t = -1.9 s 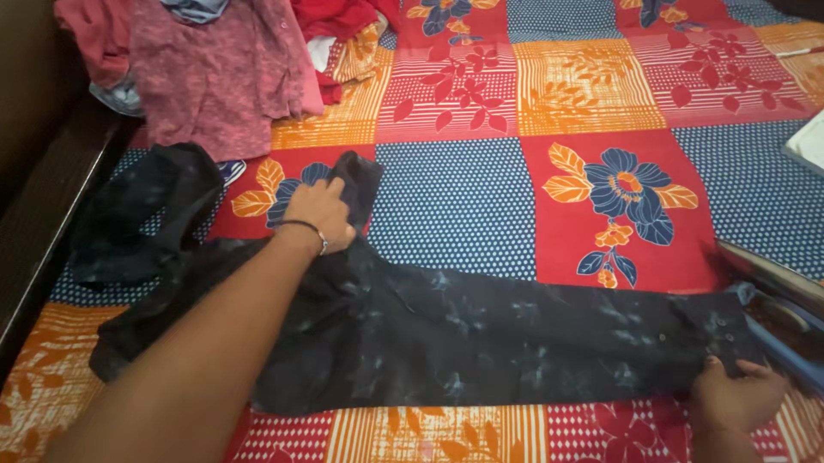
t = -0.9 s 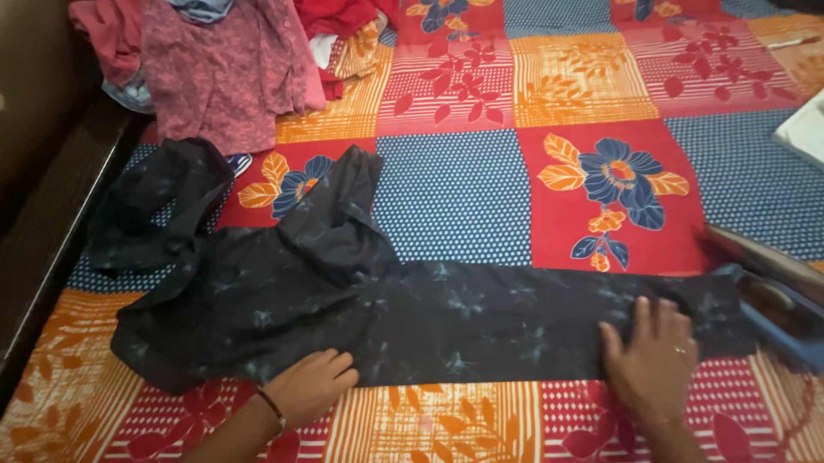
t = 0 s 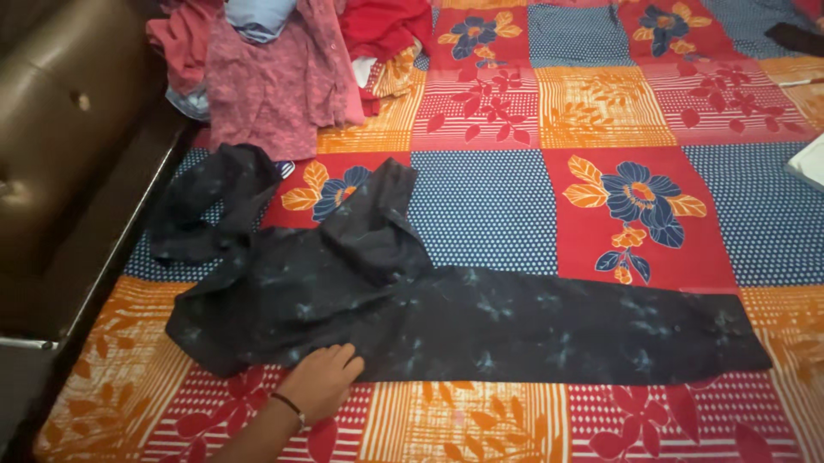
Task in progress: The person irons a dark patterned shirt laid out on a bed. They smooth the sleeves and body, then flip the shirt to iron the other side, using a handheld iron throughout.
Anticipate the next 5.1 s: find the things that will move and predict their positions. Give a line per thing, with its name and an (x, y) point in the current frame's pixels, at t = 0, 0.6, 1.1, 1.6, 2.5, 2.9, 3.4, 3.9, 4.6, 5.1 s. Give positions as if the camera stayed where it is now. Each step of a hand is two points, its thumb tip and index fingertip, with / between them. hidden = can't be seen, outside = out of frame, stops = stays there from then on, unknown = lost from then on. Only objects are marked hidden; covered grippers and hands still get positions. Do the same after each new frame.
blue handheld iron: (638, 317) (465, 346) (423, 329) (389, 342) (390, 339) (398, 336) (428, 333) (437, 335) (489, 333) (474, 339)
left hand: (347, 385)/(354, 370) (372, 362)/(368, 310) (341, 370)/(357, 305) (332, 376)/(351, 301) (331, 374)/(351, 299) (334, 374)/(353, 300) (330, 377)/(351, 301) (337, 326)/(357, 291) (363, 352)/(372, 306) (358, 333)/(373, 303)
right hand: (767, 329)/(780, 325) (468, 325)/(472, 329) (421, 295)/(428, 299) (391, 294)/(413, 277) (388, 297)/(415, 282) (398, 296)/(418, 290) (431, 296)/(449, 295) (442, 301)/(459, 304) (495, 297)/(507, 305) (474, 294)/(481, 305)

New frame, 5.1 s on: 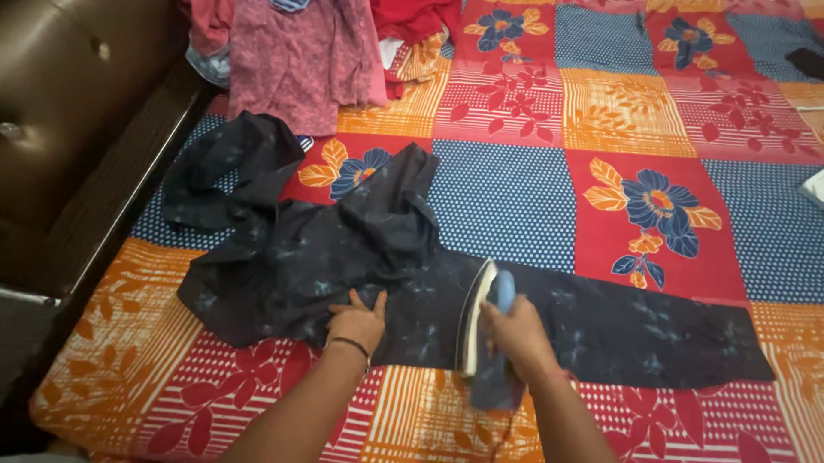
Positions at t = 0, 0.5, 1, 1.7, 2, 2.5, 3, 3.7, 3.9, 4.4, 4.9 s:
blue handheld iron: (491, 333) (461, 295) (457, 282) (478, 284) (493, 310) (510, 304) (519, 307) (523, 308) (513, 323) (521, 332) (536, 344)
left hand: (366, 320)/(382, 292) (368, 316)/(384, 296) (366, 315)/(388, 290) (368, 315)/(384, 289) (368, 317)/(383, 293) (361, 317)/(381, 290) (358, 318)/(381, 290) (355, 319)/(378, 291) (356, 319)/(378, 291) (345, 328)/(378, 295) (360, 317)/(378, 292)
right hand: (490, 289)/(495, 301) (451, 260)/(455, 283) (449, 252)/(451, 268) (474, 252)/(488, 271) (498, 263)/(511, 280) (518, 268)/(516, 282) (528, 278)/(528, 293) (532, 269)/(535, 285) (526, 283)/(527, 298) (537, 286)/(544, 301) (556, 295)/(558, 313)

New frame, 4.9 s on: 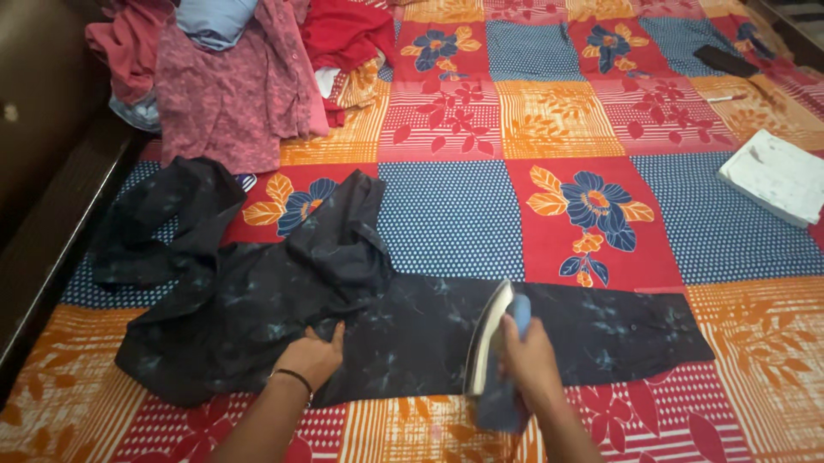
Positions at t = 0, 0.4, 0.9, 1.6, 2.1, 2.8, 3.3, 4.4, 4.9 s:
blue handheld iron: (500, 356) (519, 352) (537, 352) (578, 331) (592, 354) (628, 351) (639, 370) (628, 349) (619, 372)
left hand: (323, 349)/(340, 320) (322, 352)/(340, 320) (386, 322)/(397, 294) (377, 334)/(405, 304) (378, 334)/(403, 306) (371, 341)/(414, 308) (358, 357)/(409, 314) (317, 394)/(364, 307) (306, 399)/(366, 309)
right hand: (513, 305)/(518, 322) (532, 305)/(538, 320) (543, 303)/(554, 319) (586, 296)/(589, 316) (611, 300)/(614, 320) (648, 313)/(642, 335) (654, 322)/(652, 349) (639, 316)/(634, 345) (629, 329)/(628, 348)

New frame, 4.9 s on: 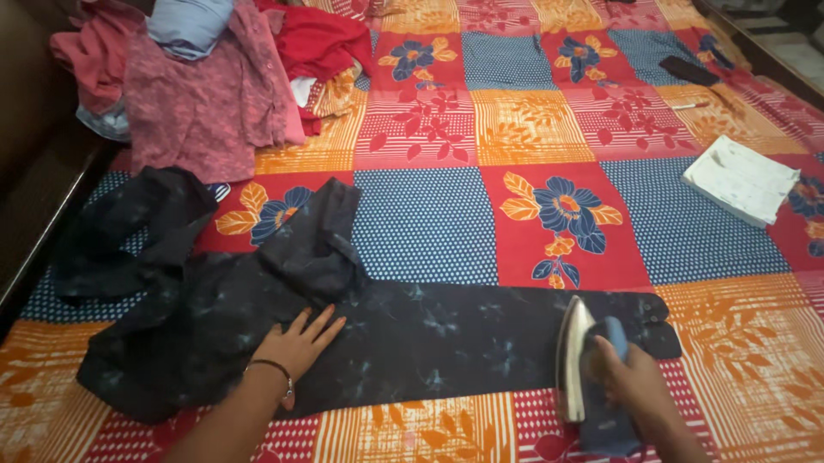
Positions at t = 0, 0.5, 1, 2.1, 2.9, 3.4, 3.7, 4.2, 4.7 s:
blue handheld iron: (594, 373) (623, 374) (618, 379) (496, 353) (396, 347) (355, 334) (358, 353) (362, 354) (435, 335)
left hand: (281, 408)/(343, 315) (287, 393)/(341, 316) (288, 389)/(342, 314) (292, 398)/(334, 308) (279, 401)/(319, 320) (268, 401)/(294, 320) (251, 416)/(271, 333) (258, 401)/(253, 328) (262, 392)/(264, 324)
right hand: (602, 330)/(602, 349) (640, 336)/(630, 368) (647, 346)/(633, 363) (502, 311)/(499, 336) (395, 300)/(396, 320) (343, 305)/(352, 321) (342, 310)/(352, 315) (349, 324)/(371, 324) (425, 299)/(431, 321)

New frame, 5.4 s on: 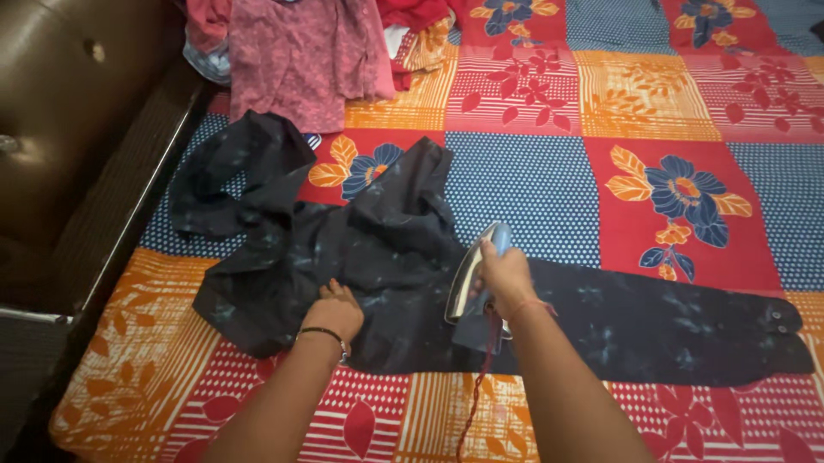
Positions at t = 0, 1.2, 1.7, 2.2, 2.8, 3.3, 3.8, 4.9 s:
blue handheld iron: (479, 288) (525, 307) (568, 335) (590, 315) (609, 346) (639, 327) (657, 331) (681, 347)
left hand: (336, 351)/(342, 287) (343, 315)/(341, 286) (343, 308)/(340, 286) (342, 307)/(338, 286) (333, 356)/(340, 287) (331, 330)/(337, 282) (332, 314)/(333, 286) (320, 333)/(323, 288)
right hand: (479, 251)/(477, 274) (526, 266)/(529, 295) (575, 281)/(571, 304) (597, 283)/(592, 310) (619, 289)/(611, 313) (650, 293)/(642, 315) (671, 300)/(659, 323) (698, 316)/(683, 338)

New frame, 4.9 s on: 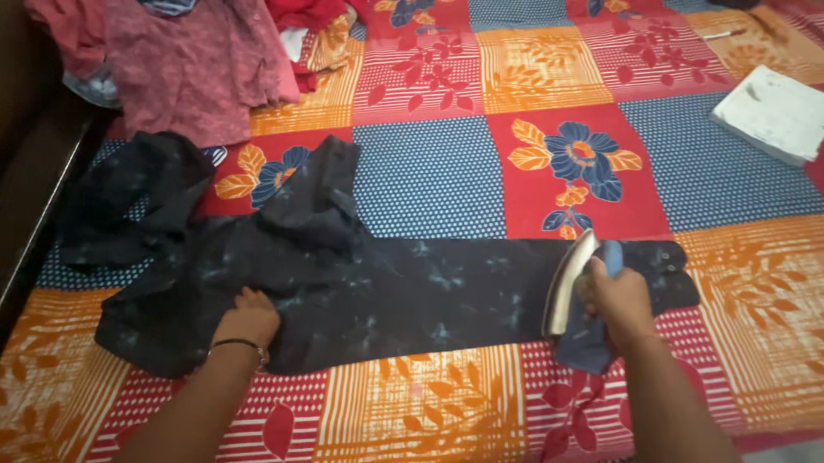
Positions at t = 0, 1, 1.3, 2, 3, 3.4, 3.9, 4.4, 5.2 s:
dark patterned shirt: (328, 279) (328, 279) (328, 279) (339, 283) (292, 247) (296, 243) (305, 223) outside (373, 154)
blue handheld iron: (583, 300) (803, 268) (751, 308) hidden hidden hidden hidden hidden hidden
left hand: (258, 339)/(257, 295) (291, 353)/(284, 314) (282, 353)/(274, 315) (181, 317)/(129, 272) (147, 209)/(176, 187) (90, 181)/(105, 159) (24, 163)/(77, 138) outside (234, 187)/(249, 187)
right hand: (593, 269)/(585, 291) (778, 291)/(781, 301) (723, 328)/(728, 338) (322, 366)/(316, 326) (383, 211)/(390, 190) (424, 202)/(437, 161) (623, 225)/(565, 165) outside (573, 193)/(566, 185)

